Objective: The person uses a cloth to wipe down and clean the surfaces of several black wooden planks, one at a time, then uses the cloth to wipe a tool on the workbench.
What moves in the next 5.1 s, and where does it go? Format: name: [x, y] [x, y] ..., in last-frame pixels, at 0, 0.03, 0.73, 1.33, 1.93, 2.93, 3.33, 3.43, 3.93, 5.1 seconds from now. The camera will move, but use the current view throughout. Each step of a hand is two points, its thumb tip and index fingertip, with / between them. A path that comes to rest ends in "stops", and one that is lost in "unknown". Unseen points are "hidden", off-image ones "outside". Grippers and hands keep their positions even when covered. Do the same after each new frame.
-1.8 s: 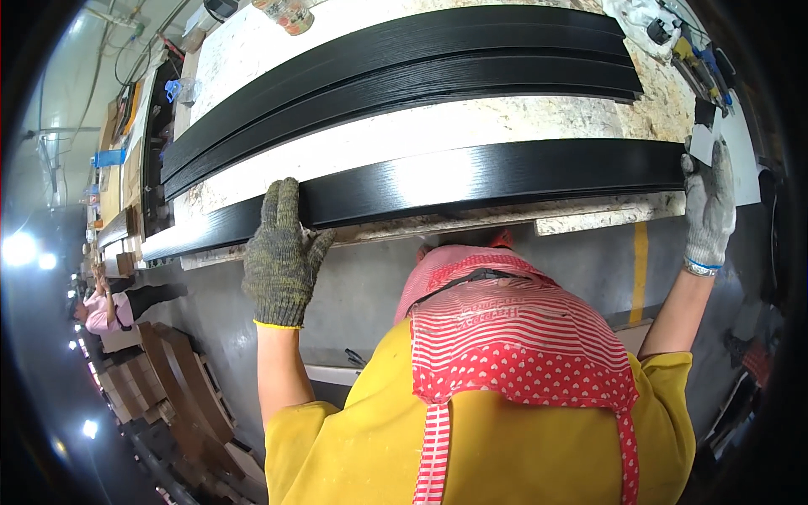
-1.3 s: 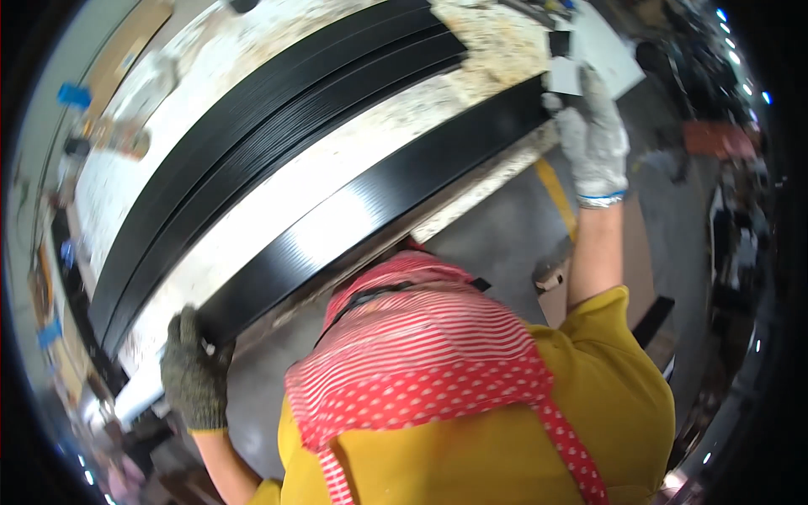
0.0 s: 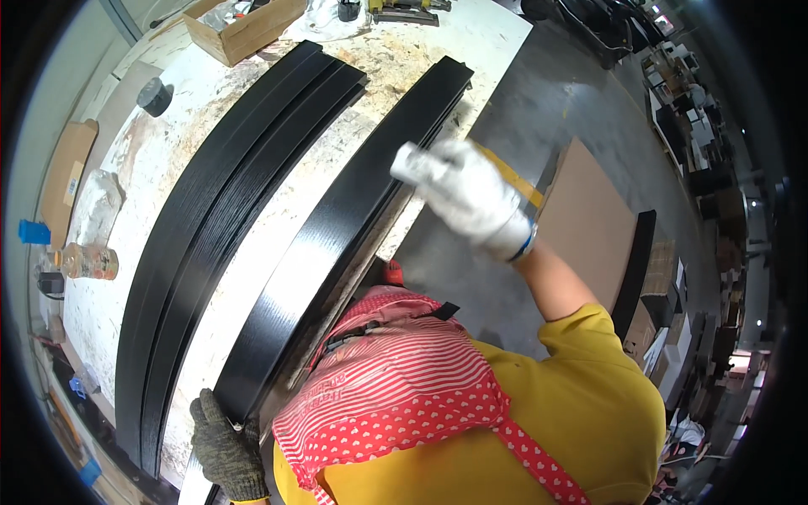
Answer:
long black wooden plank: [307, 256] [306, 258] [297, 300] [273, 353] [273, 357] [245, 340] [245, 332] [246, 332] [258, 312] [280, 341]
stained white cloth: hidden hidden [243, 426] [239, 449] [252, 440] [237, 424] [231, 423] [231, 423] [210, 425] [240, 444]
small white sanding block: [408, 162] [420, 145] [349, 228] [239, 314] [290, 193] [271, 197] [271, 198] [272, 196] [237, 164] [229, 257]
left hand: [249, 425]/[201, 393] [249, 425]/[200, 393] [256, 418]/[203, 393] [244, 438]/[199, 422] [247, 449]/[235, 439] [232, 430]/[200, 412] [232, 435]/[199, 414] [232, 436]/[200, 414] [206, 433]/[200, 426] [244, 447]/[197, 429]
right hand: [440, 151]/[442, 139] [440, 151]/[443, 139] [377, 239]/[366, 203] [270, 304]/[230, 289] [318, 193]/[291, 183] [290, 196]/[268, 175] [288, 195]/[267, 174] [287, 191]/[269, 169] [259, 158]/[240, 149] [276, 271]/[236, 259]

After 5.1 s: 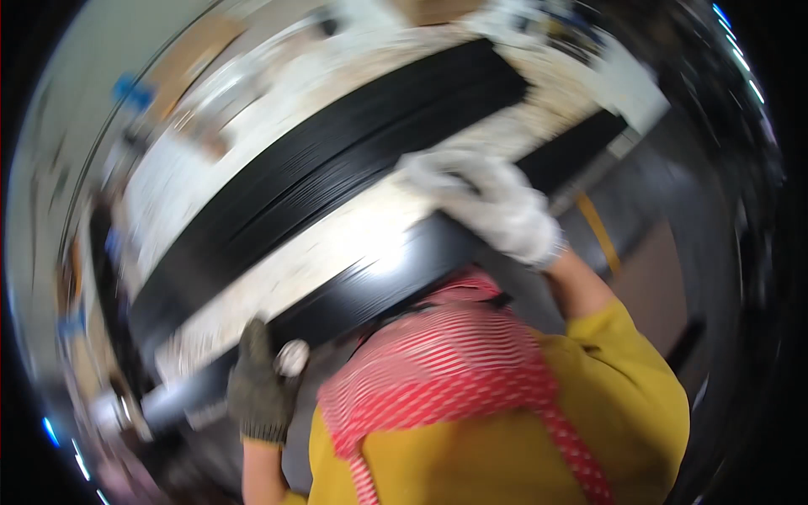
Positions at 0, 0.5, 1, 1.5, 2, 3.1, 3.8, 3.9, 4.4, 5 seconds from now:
long black wooden plank: [372, 280] [412, 220] [460, 194] [529, 177] [623, 95] stops
stained white cloth: [292, 359] [267, 348] [294, 287] [407, 220] [348, 164] [497, 45] [486, 40] [485, 40] [507, 48] [501, 56]
small white sanding block: [419, 170] [543, 123] [636, 146] [636, 146] [643, 123] [559, 32] [536, 17] [536, 21] [540, 30] [535, 30]
left hand: [293, 363]/[254, 324] [275, 353]/[253, 313] [262, 227]/[241, 209] [398, 231]/[396, 199] [362, 100]/[345, 98] [498, 23]/[496, 24] [491, 14]/[485, 17] [489, 13]/[483, 18] [502, 21]/[505, 24] [496, 32]/[491, 32]
right hand: [453, 204]/[431, 174] [553, 153]/[555, 125] [646, 150]/[639, 140] [644, 150]/[632, 134] [651, 126]/[644, 114] [564, 32]/[559, 32] [540, 21]/[539, 17] [538, 23]/[536, 19] [552, 40]/[539, 24] [547, 44]/[538, 27]

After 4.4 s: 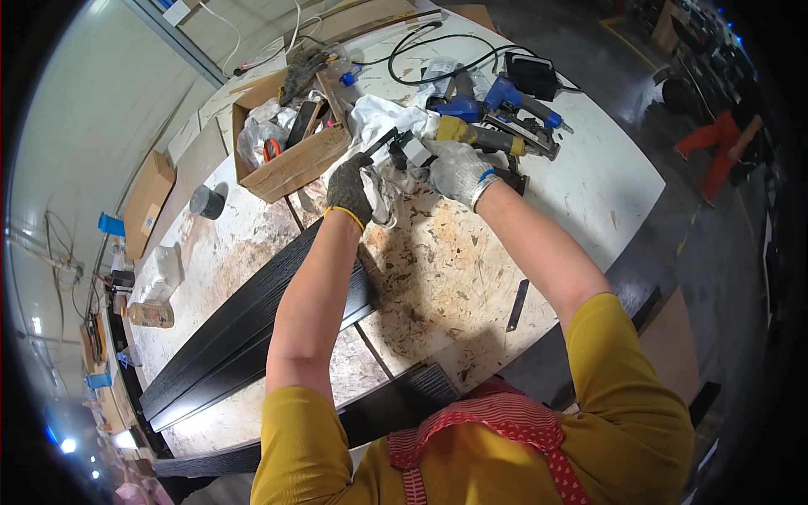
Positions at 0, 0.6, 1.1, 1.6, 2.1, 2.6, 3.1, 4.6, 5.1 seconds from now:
long black wooden plank: [347, 420] [347, 420] [347, 420] [347, 420] [347, 420] [347, 420] [347, 420] [266, 429] [243, 446]
stained white cloth: [376, 196] [381, 199] [384, 190] [388, 185] [389, 182] [391, 189] [269, 272] [202, 476] [202, 475]
small white sanding block: [417, 153] [411, 155] [419, 147] [419, 135] [414, 137] [425, 161] [526, 293] [355, 451] [281, 456]
left hand: [366, 156]/[371, 158] [367, 168]/[369, 164] [376, 151]/[372, 158] [383, 144]/[375, 146] [381, 144]/[374, 141] [382, 146]/[378, 146] [290, 230]/[303, 216] [206, 458]/[197, 440] [202, 456]/[192, 440]
right hand: [437, 163]/[416, 140] [431, 171]/[418, 144] [439, 160]/[423, 135] [411, 136]/[417, 136] [415, 139]/[420, 139] [430, 162]/[429, 155] [529, 299]/[519, 269] [362, 466]/[369, 459] [294, 467]/[281, 460]

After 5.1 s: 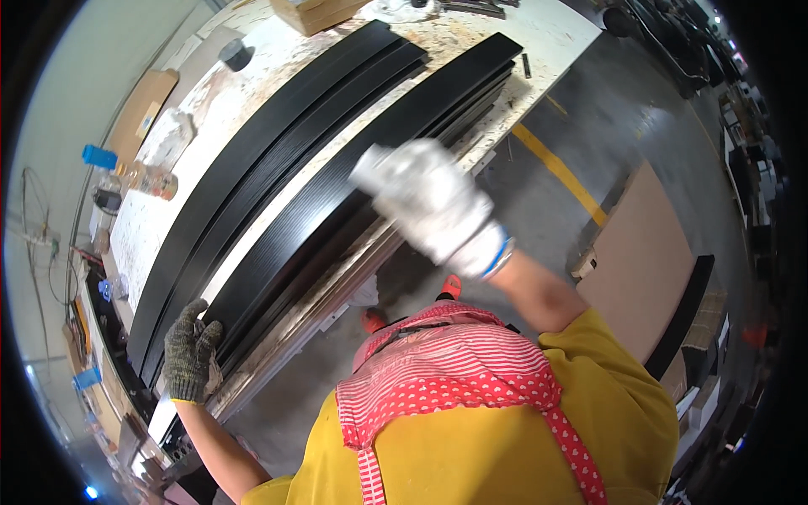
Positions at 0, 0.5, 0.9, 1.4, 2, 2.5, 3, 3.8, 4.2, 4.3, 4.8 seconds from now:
long black wooden plank: [293, 227] [251, 286] [237, 302] [197, 355] [168, 406] [161, 423] [153, 438] [148, 437] [148, 435] [147, 436] [153, 436]
stained white cloth: [212, 375] [179, 433] [183, 429] [180, 422] [152, 454] [159, 448] [162, 456] [174, 458] [170, 454] [167, 453] hidden
small white sanding block: [371, 168] [280, 261] [225, 350] [199, 391] [175, 412] [170, 427] [161, 454] [139, 416] [149, 426] [151, 417] [160, 395]
left hand: [212, 333]/[198, 312] [180, 401]/[170, 378] [182, 396]/[167, 374] [176, 396]/[163, 374] [147, 433]/[142, 421] [154, 428]/[152, 417] [156, 440]/[155, 430] [189, 457]/[182, 446] [188, 456]/[183, 446] [186, 456]/[180, 445] [172, 448]/[167, 436]
right hand: [383, 205]/[375, 166] [295, 285]/[282, 269] [245, 356]/[234, 345] [219, 394]/[202, 385] [186, 420]/[176, 415] [182, 433]/[170, 429] [170, 455]/[159, 452] [143, 418]/[144, 416] [149, 430]/[152, 422] [151, 423]/[154, 413] [158, 400]/[165, 392]

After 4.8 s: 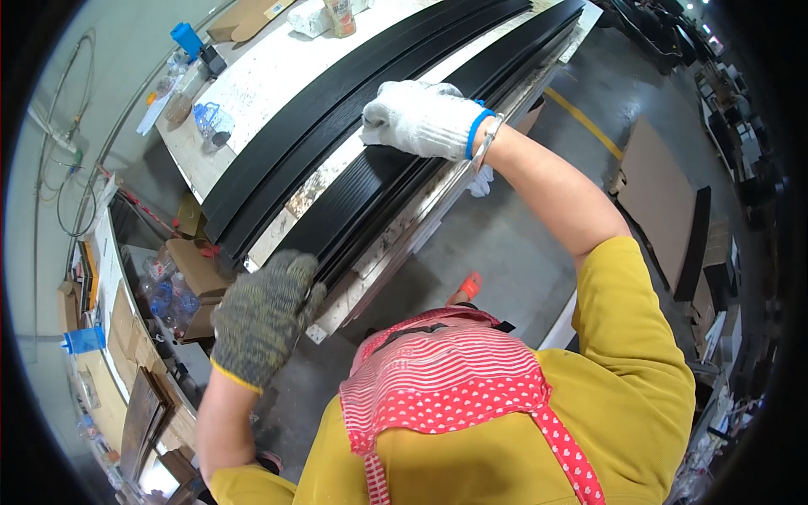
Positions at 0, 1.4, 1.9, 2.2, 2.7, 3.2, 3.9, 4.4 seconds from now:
long black wooden plank: [429, 107] [551, 19] [538, 19] [543, 17] [540, 17] [543, 19] [544, 18] [487, 65]
small white sanding block: [372, 133] [530, 9] outside outside outside outside outside outside
left hand: [320, 290]/[313, 264] [517, 52]/[504, 51] [514, 49]/[498, 49] [519, 48]/[504, 50] [513, 51]/[497, 51] [511, 54]/[500, 53] [512, 54]/[496, 51] outside
right hand: [367, 138]/[377, 134] [534, 12]/[534, 12] outside outside outside outside outside outside

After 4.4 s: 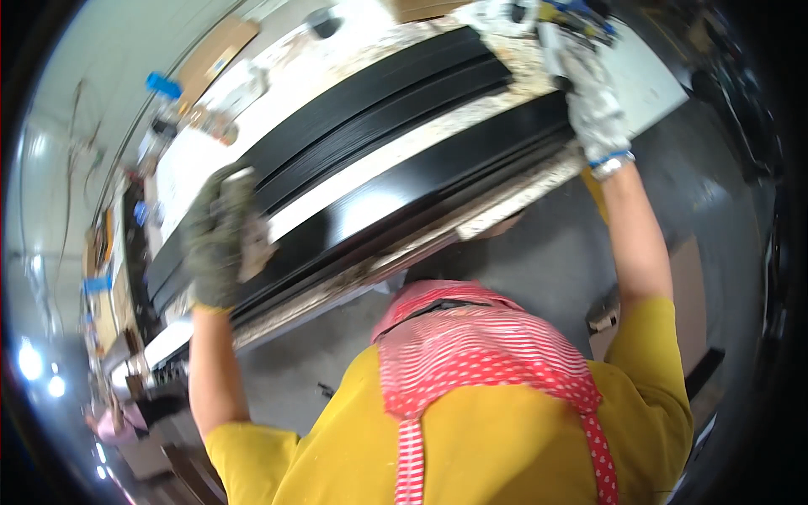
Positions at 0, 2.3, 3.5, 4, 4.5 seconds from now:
long black wooden plank: [360, 206] [288, 300] [361, 225] [364, 208] [366, 222]
long black wooden plank: [322, 154] [322, 154] [310, 169] [331, 143] [321, 105]
stained white cloth: [256, 244] [125, 339] [211, 227] [243, 242] [200, 226]
small white sanding block: [552, 53] [608, 69] [562, 68] [567, 81] [323, 22]
left hand: [256, 190]/[258, 175] [135, 328]/[132, 329] [273, 229]/[259, 202] [260, 235]/[258, 215] [215, 226]/[206, 180]
right hand: [577, 79]/[561, 50] [624, 78]/[622, 70] [568, 69]/[570, 63] [573, 98]/[573, 74] [322, 41]/[346, 14]

